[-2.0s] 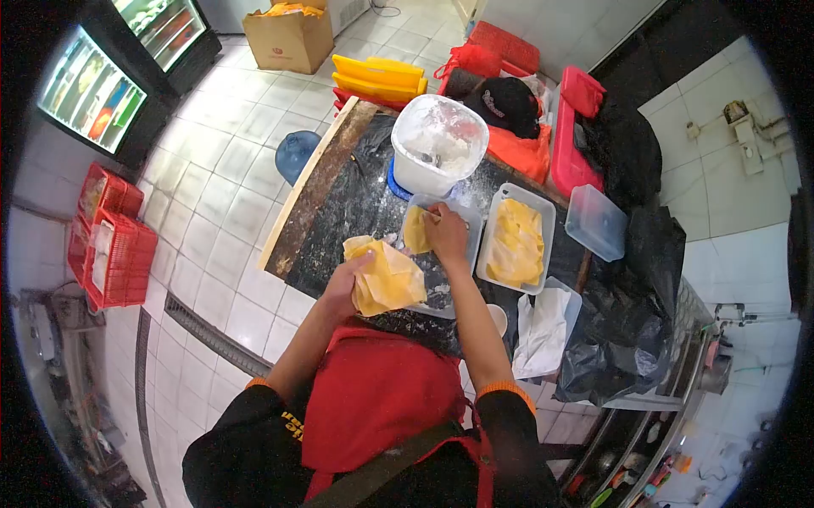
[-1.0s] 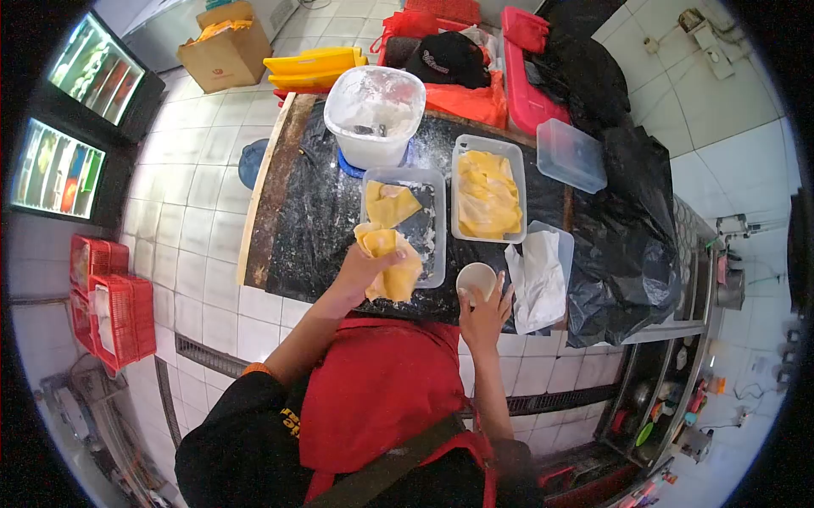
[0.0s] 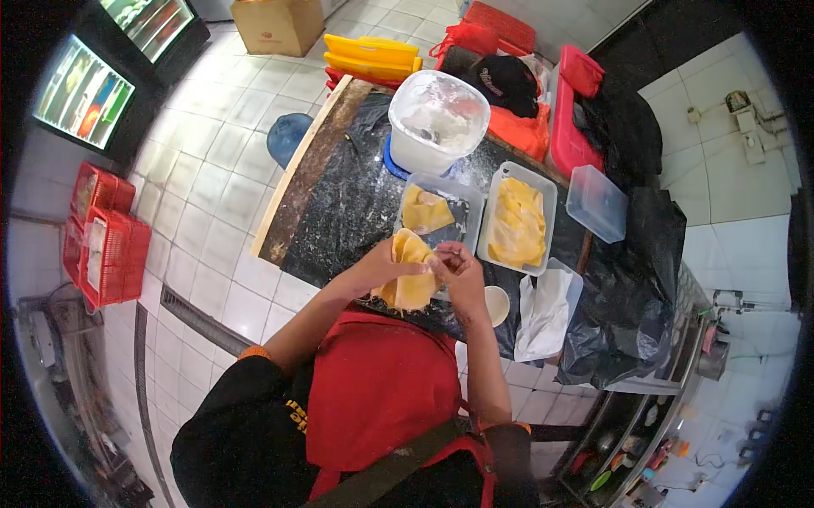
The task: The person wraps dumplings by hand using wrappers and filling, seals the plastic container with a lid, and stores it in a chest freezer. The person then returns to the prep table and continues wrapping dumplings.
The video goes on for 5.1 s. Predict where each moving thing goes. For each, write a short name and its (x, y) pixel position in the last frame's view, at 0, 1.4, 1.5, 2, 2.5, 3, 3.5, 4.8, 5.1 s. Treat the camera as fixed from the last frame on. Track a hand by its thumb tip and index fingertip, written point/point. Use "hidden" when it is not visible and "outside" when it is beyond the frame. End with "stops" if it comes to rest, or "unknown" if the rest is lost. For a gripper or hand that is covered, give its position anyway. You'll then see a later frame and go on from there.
first stack of yellow dumpling wrappers: (404, 272) (426, 266) (428, 267) (410, 267) (384, 284) (387, 269) (433, 271) (396, 287) (362, 288)
folded yellow dumpling: hidden hidden hidden hidden hidden hidden hidden (420, 270) (407, 249)
left hand: (423, 274)/(424, 242) (440, 258)/(437, 245) (441, 262)/(439, 249) (422, 259)/(422, 252) (405, 279)/(407, 268) (375, 237)/(395, 223) (443, 261)/(441, 244) (412, 282)/(414, 275) (369, 260)/(383, 258)
right hand: (431, 258)/(436, 246) (478, 303)/(490, 292) (475, 294)/(482, 278) (435, 271)/(443, 253) (432, 237)/(438, 227) (425, 241)/(437, 224) (478, 296)/(488, 287) (431, 259)/(436, 250) (417, 237)/(428, 223)

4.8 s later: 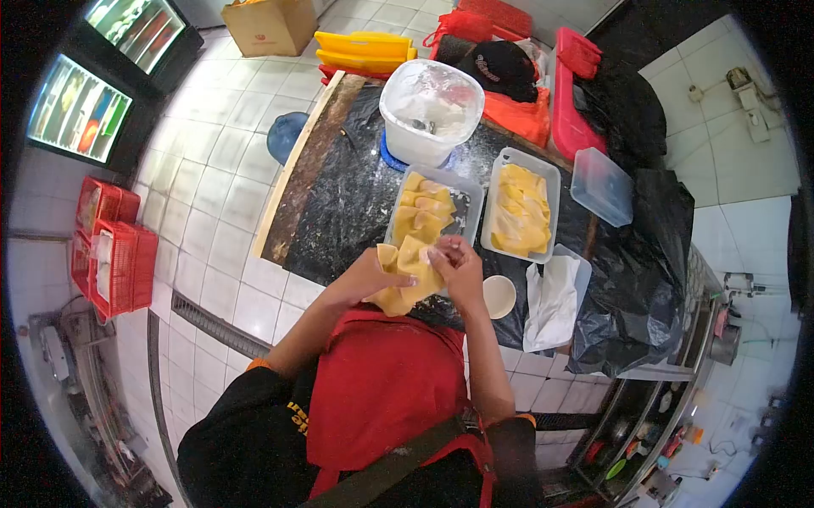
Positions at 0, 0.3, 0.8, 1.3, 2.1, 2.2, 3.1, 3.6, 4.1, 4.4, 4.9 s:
first stack of yellow dumpling wrappers: (397, 281) (363, 283) (422, 271) (452, 285) (435, 258) (436, 260) (426, 279) (406, 270) hidden hidden hidden
metal spoon: (424, 126) (424, 126) (424, 126) (424, 126) (424, 126) (424, 126) (424, 126) (424, 126) (424, 126) (419, 117) (411, 103)
folded yellow dumpling: (421, 263) (408, 242) hidden hidden hidden hidden hidden hidden hidden hidden hidden
left hand: (412, 276)/(415, 268) (368, 255)/(383, 252) (420, 242)/(439, 228) (452, 273)/(461, 267) (445, 254)/(445, 245) (451, 257)/(449, 246) (430, 278)/(425, 223) (407, 292)/(386, 228) (426, 296)/(398, 266) (417, 297)/(396, 264) (426, 293)/(408, 257)
right hand: (432, 251)/(437, 241) (417, 229)/(428, 214) (436, 277)/(451, 250) (461, 279)/(490, 255) (482, 294)/(499, 283) (483, 303)/(498, 294) (444, 277)/(453, 258) (415, 257)/(422, 238) (421, 235)/(428, 219) (419, 127)/(423, 110) (412, 109)/(402, 97)

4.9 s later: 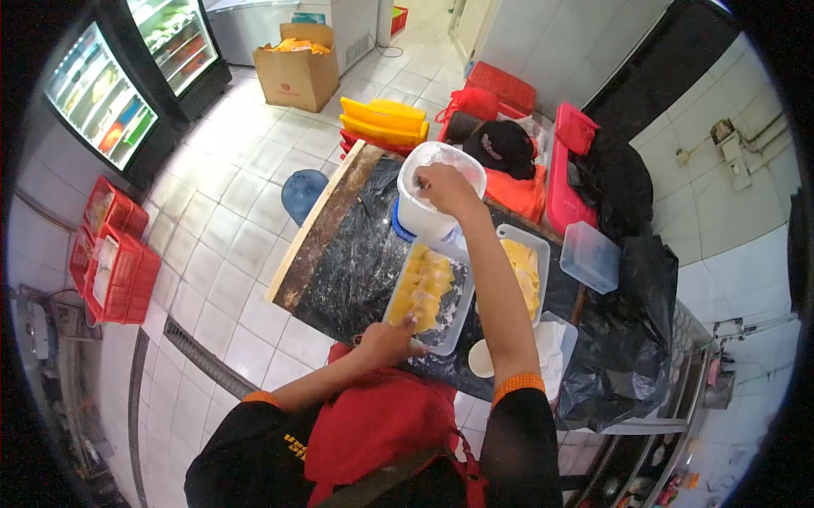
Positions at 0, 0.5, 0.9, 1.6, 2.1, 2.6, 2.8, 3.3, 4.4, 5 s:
second stack of yellow dumpling wrappers: hidden hidden hidden hidden hidden hidden hidden hidden (429, 269) (387, 258)
metal spoon: (424, 182) (438, 177) (453, 190) (456, 292) (479, 248) (450, 203) stops
left hand: (424, 349)/(409, 317) (428, 346)/(416, 315) (425, 338)/(418, 310) (357, 305)/(349, 280) (348, 304)/(343, 280) (337, 307)/(333, 285) (355, 301)/(352, 279) (416, 315)/(415, 291) (409, 250)/(433, 248) (363, 236)/(380, 214)
right hand: (425, 187)/(417, 176) (442, 174)/(442, 171) (484, 194)/(484, 192) (477, 301)/(478, 297) (502, 256)/(504, 252) (509, 290)/(516, 278) (496, 296)/(506, 277) (506, 296)/(514, 272) (499, 264)/(507, 245) (496, 265)/(498, 256)

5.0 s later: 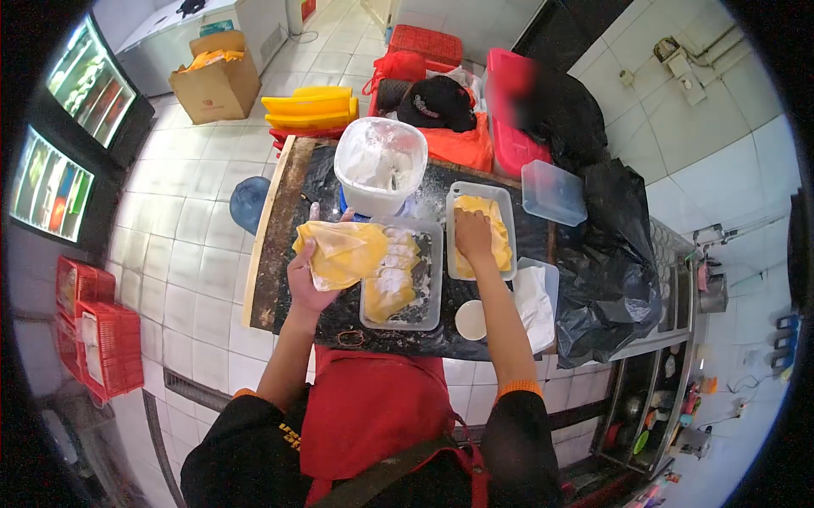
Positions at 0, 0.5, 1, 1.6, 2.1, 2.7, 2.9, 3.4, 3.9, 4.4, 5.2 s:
second stack of yellow dumpling wrappers: (343, 253) (384, 263) (441, 290) (408, 293) (410, 300) (404, 297) (397, 295) (378, 283) (398, 271) (396, 284) (398, 293)
folded yellow dumpling: hidden hidden hidden hidden hidden hidden (413, 289) (407, 248) (421, 247) stops
left hand: (312, 239)/(325, 210) (365, 241)/(389, 232) (438, 263)/(445, 256) (416, 270)/(417, 264) (422, 291)/(421, 274) (414, 298)/(414, 273) (414, 286)/(416, 269) (358, 260)/(380, 256) (385, 256)/(409, 247) (406, 279)/(404, 269) (404, 297)/(404, 284)
right hand: (458, 226)/(458, 216) (479, 232)/(492, 207) (475, 282)/(486, 261) (473, 324)/(485, 314) (432, 305)/(431, 285) (421, 294)/(427, 279) (425, 277)/(431, 265) (414, 238)/(417, 227) (413, 280)/(420, 267) (471, 323)/(481, 316) (418, 296)/(427, 278)

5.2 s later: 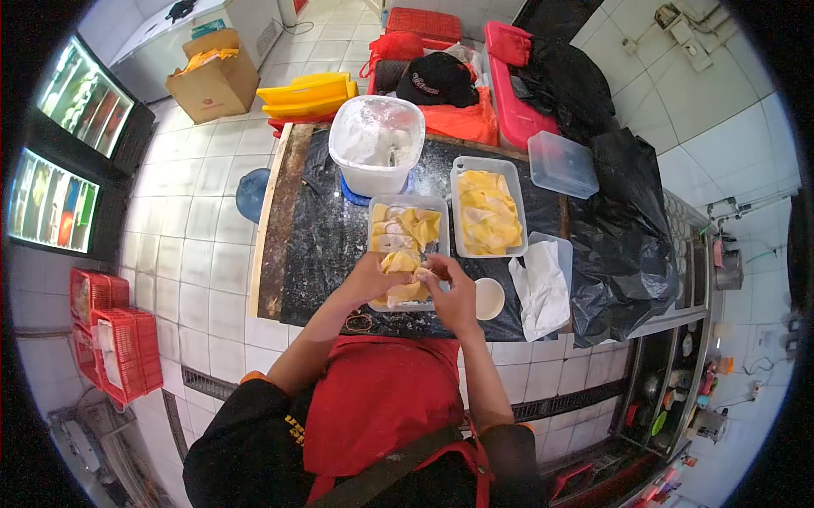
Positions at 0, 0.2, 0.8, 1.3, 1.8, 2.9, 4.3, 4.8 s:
second stack of yellow dumpling wrappers: (403, 273) (394, 278) (387, 276) (404, 258) (428, 264) (409, 276) (436, 273) (429, 283)
folded yellow dumpling: hidden (412, 284) (414, 234) hidden hidden hidden hidden hidden
left hand: (409, 277)/(409, 264) (409, 269)/(409, 263) (378, 255)/(396, 249) (385, 234)/(414, 221) (440, 273)/(442, 253) (419, 272)/(417, 260) (438, 282)/(442, 264) (437, 267)/(436, 257)
right hand: (424, 275)/(432, 257) (423, 268)/(427, 254) (420, 225)/(420, 213) (421, 267)/(430, 244) (449, 285)/(457, 270) (434, 283)/(440, 266) (458, 283)/(467, 270) (481, 308)/(495, 298)

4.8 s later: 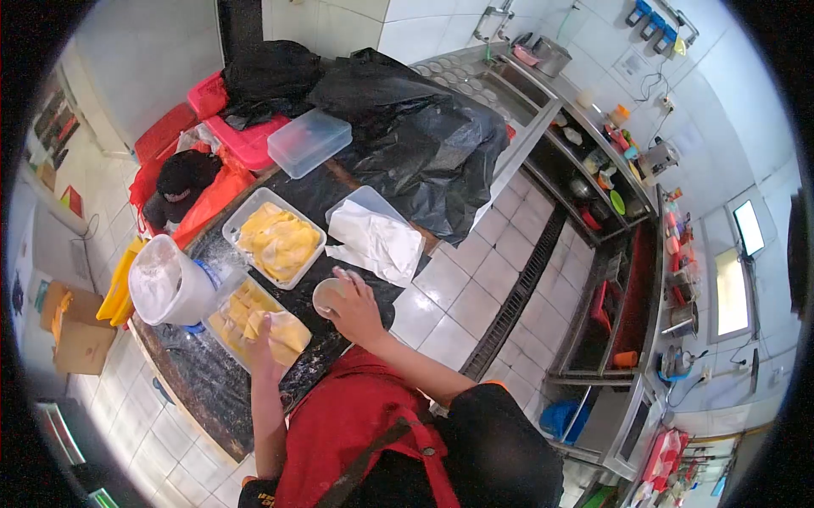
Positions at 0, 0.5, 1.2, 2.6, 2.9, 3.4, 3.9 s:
second stack of yellow dumpling wrappers: (280, 334) (263, 339) (283, 367) (265, 343) (262, 347) (288, 368) hidden
left hand: (270, 319)/(267, 312) (269, 328)/(261, 317) (272, 348)/(283, 349) (264, 335)/(261, 327) (271, 338)/(264, 327) (286, 358)/(285, 352) (292, 371)/(284, 366)
right hand: (325, 312)/(326, 296) (280, 333)/(266, 318) (284, 340)/(278, 325) (330, 316)/(326, 299) (282, 339)/(270, 325) (290, 345)/(279, 331) (270, 336)/(257, 324)

